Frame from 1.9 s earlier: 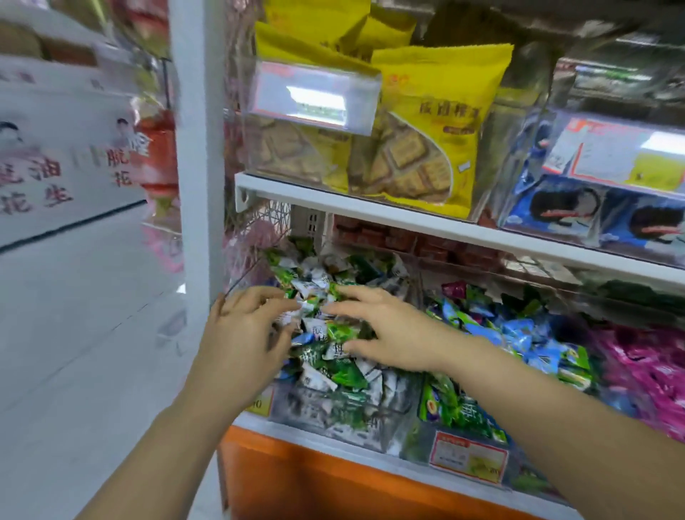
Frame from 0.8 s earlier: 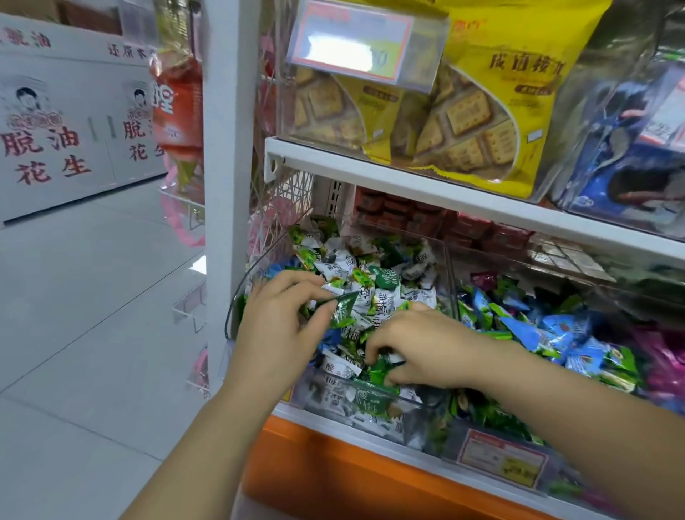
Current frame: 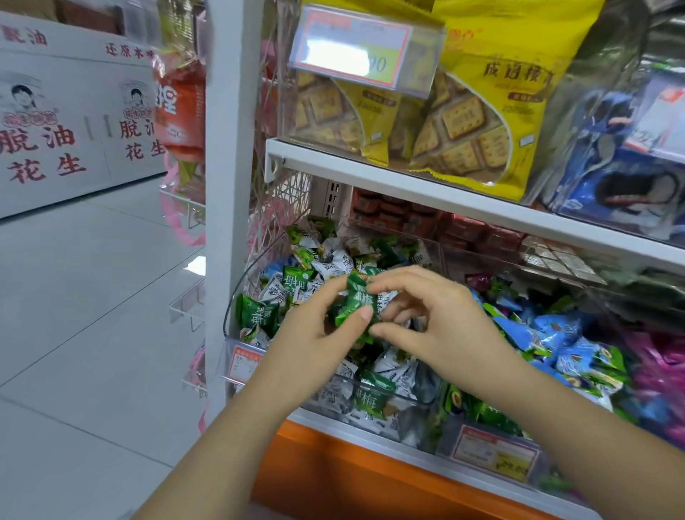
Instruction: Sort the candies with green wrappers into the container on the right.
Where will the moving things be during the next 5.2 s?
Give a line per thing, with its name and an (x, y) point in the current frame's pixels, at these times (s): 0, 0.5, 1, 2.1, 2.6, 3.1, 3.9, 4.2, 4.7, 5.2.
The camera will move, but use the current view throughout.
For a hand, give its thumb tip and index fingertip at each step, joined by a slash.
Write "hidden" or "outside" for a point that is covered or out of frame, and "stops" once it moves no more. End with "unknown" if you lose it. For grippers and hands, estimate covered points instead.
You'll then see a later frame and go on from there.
green wrapped candy: (352, 300) (333, 292) (358, 295) outside hidden hidden hidden hidden hidden hidden
green wrapped candy: (365, 301) (323, 308) (342, 313) outside hidden hidden hidden hidden hidden hidden
green wrapped candy: (374, 393) (369, 389) (389, 366) outside hidden hidden hidden hidden hidden hidden
green wrapped candy: (381, 277) (381, 277) (381, 277) (381, 277) (381, 277) (381, 277) (381, 277) (374, 273) (381, 284) (324, 266)
left hand: (380, 304)/(371, 271) (346, 296)/(328, 254) (372, 301)/(347, 255) outside outside outside (356, 305)/(360, 284) (357, 308)/(355, 272) (377, 264)/(358, 246) (334, 265)/(328, 236)
right hand: (368, 324)/(361, 290) (366, 420)/(352, 360) (381, 371)/(379, 360) outside outside outside (416, 287)/(402, 260) (373, 283)/(371, 253) (371, 299)/(376, 270) (385, 258)/(381, 219)

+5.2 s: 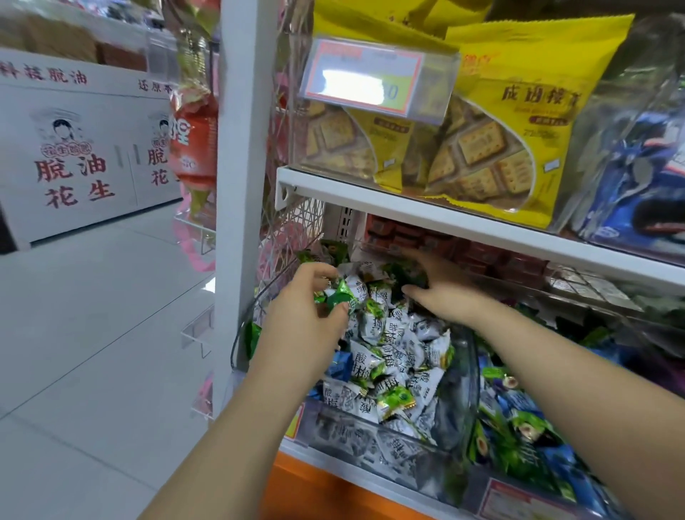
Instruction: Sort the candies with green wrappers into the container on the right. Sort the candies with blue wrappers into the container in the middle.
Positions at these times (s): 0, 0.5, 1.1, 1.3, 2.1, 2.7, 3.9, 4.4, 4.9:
green wrapped candy: (336, 295) (341, 296) (565, 380) outside hidden hidden hidden hidden hidden
green wrapped candy: (405, 274) (419, 292) (622, 382) outside hidden hidden hidden hidden hidden
blue wrapped candy: hidden hidden hidden hidden hidden hidden (378, 282) (288, 283) (285, 283)
blue wrapped candy: (339, 365) (339, 365) (339, 365) (339, 365) (339, 365) (339, 365) (339, 365) (337, 364) (364, 323)
left hand: (346, 294)/(340, 263) (348, 287)/(341, 263) (545, 367)/(566, 347) (667, 413)/outside outside (431, 343)/(446, 326) (312, 284)/(321, 265) (296, 280)/(296, 272) (292, 277)/(304, 282)
right hand: (400, 284)/(395, 243) (429, 289)/(428, 281) (611, 392)/(615, 384) outside outside (494, 347)/(479, 340) (379, 290)/(380, 254) (336, 355)/(330, 334) (371, 317)/(365, 313)

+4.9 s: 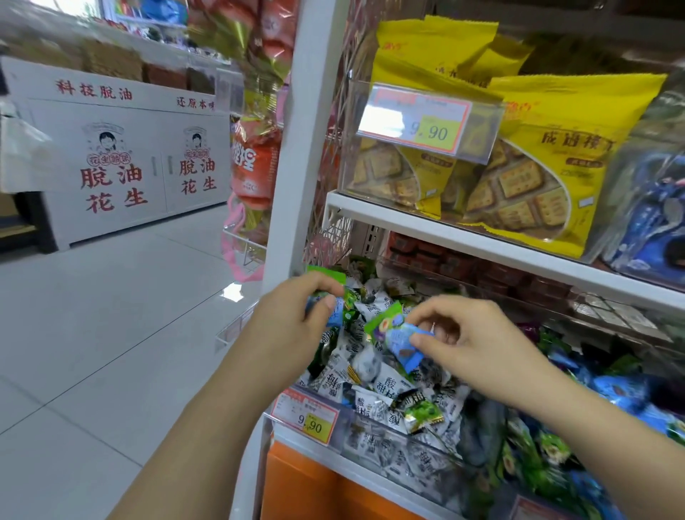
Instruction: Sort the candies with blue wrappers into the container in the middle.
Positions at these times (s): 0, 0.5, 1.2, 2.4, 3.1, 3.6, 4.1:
blue wrapped candy: (330, 297) (300, 268) (301, 270) (297, 273) (313, 278) (368, 314) (508, 319)
blue wrapped candy: (398, 338) (334, 290) (332, 293) (330, 294) (344, 304) (384, 338) (526, 350)
blue wrapped candy: hidden hidden (348, 390) (335, 380) (379, 371) (447, 352) (592, 365)
left hand: (336, 292)/(348, 297) (332, 264)/(334, 265) (330, 269)/(333, 270) (331, 273)/(333, 272) (346, 282)/(344, 278) (396, 321)/(377, 304) (546, 340)/(518, 311)
right hand: (406, 333)/(402, 329) (343, 364)/(329, 329) (421, 371)/(412, 356) (329, 400)/(329, 354) (385, 370)/(367, 340) (443, 346)/(425, 307) (604, 373)/(600, 343)

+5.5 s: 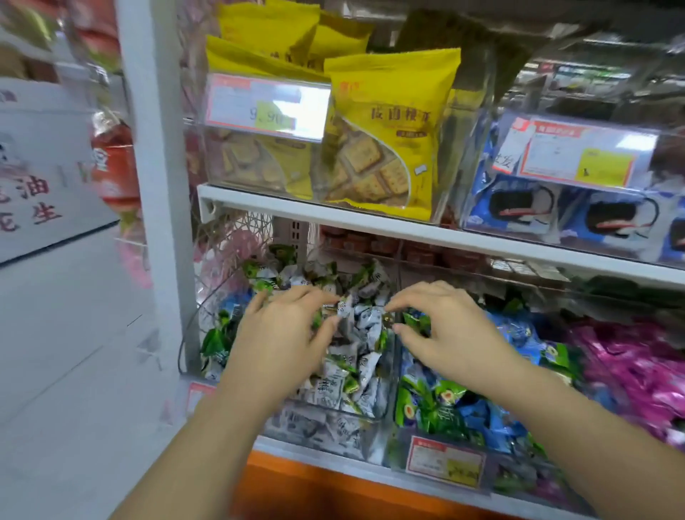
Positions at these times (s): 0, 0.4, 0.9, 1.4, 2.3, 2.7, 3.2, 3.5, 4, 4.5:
blue wrapped candy: (236, 303) (236, 303) (236, 303) (236, 303) (211, 274) (156, 274) (168, 282) (278, 306) (443, 334) (443, 334)
blue wrapped candy: hidden hidden hidden hidden hidden (221, 298) (245, 293) (307, 340) (486, 313) (480, 323)
left hand: (339, 310)/(341, 290) (196, 293)/(209, 289) (193, 321)/(195, 325) (198, 320)/(203, 320) (210, 274)/(210, 252) (159, 267)/(163, 251) (184, 276)/(175, 265) (290, 304)/(281, 306) (417, 331)/(424, 315) (406, 325)/(416, 312)
right hand: (390, 318)/(376, 300) (250, 299)/(243, 265) (271, 298)/(262, 291) (296, 303)/(295, 299) (214, 289)/(214, 262) (230, 285)/(223, 263) (244, 289)/(249, 286) (307, 341)/(309, 282) (477, 320)/(486, 296) (463, 317)/(457, 281)

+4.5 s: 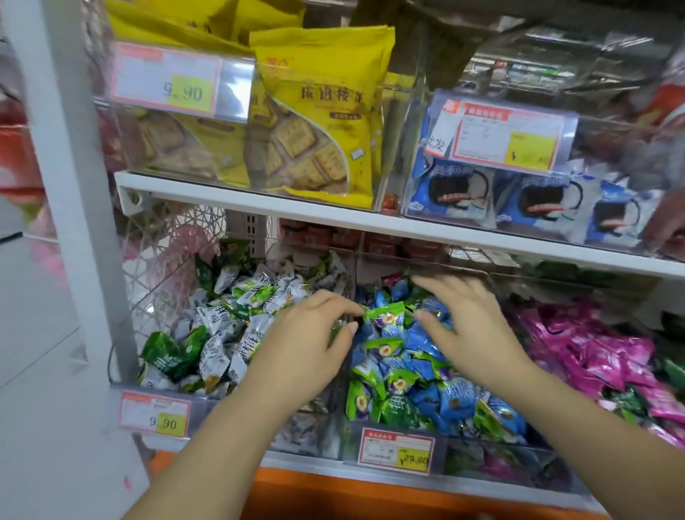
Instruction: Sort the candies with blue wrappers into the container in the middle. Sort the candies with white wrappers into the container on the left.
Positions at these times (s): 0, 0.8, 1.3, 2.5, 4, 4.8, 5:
green wrapped candy: hidden (228, 256) (259, 242) (449, 311) hidden hidden hidden
left hand: (356, 316)/(367, 303) (130, 257)/(147, 243) (138, 268)/(158, 252) (329, 308)/(342, 299) (309, 312)/(322, 302) (177, 293)/(194, 282) (186, 306)/(201, 291)
right hand: (413, 306)/(409, 270) (238, 256)/(225, 248) (254, 255)/(263, 242) (445, 322)/(451, 293) (395, 313)/(386, 306) (231, 320)/(234, 293) (247, 323)/(246, 300)

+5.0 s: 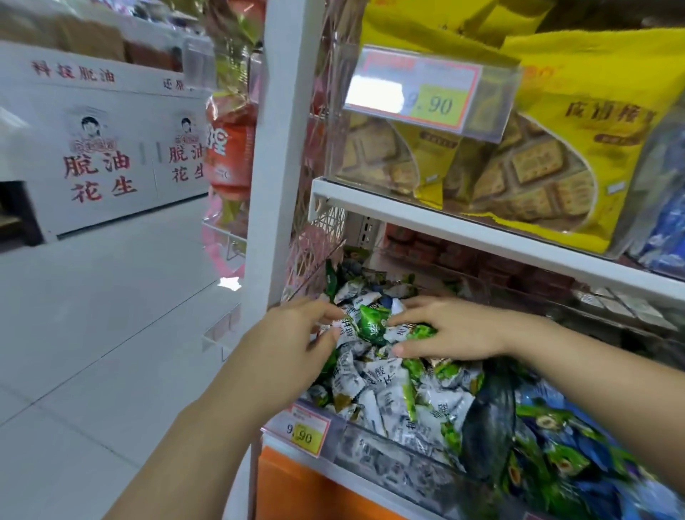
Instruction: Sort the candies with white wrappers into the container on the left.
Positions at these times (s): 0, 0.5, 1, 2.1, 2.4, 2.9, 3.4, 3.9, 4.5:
green wrapped candy: (371, 323) (371, 323) (363, 324) (327, 304) (302, 295) (305, 282) (509, 373) outside outside
dark green wrapped candy: (327, 365) (327, 365) (327, 365) (327, 365) (327, 365) (329, 345) (610, 434) outside outside
left hand: (340, 320)/(351, 305) (327, 355)/(342, 318) (294, 347)/(325, 315) (356, 304)/(343, 292) (326, 300)/(317, 284) (326, 284)/(318, 262) (526, 384)/(525, 343) outside outside
right hand: (389, 347)/(377, 318) (399, 335)/(393, 289) (368, 334)/(369, 319) (342, 331)/(336, 317) (330, 329)/(326, 291) (325, 330)/(323, 317) (593, 429)/(615, 423) outside outside

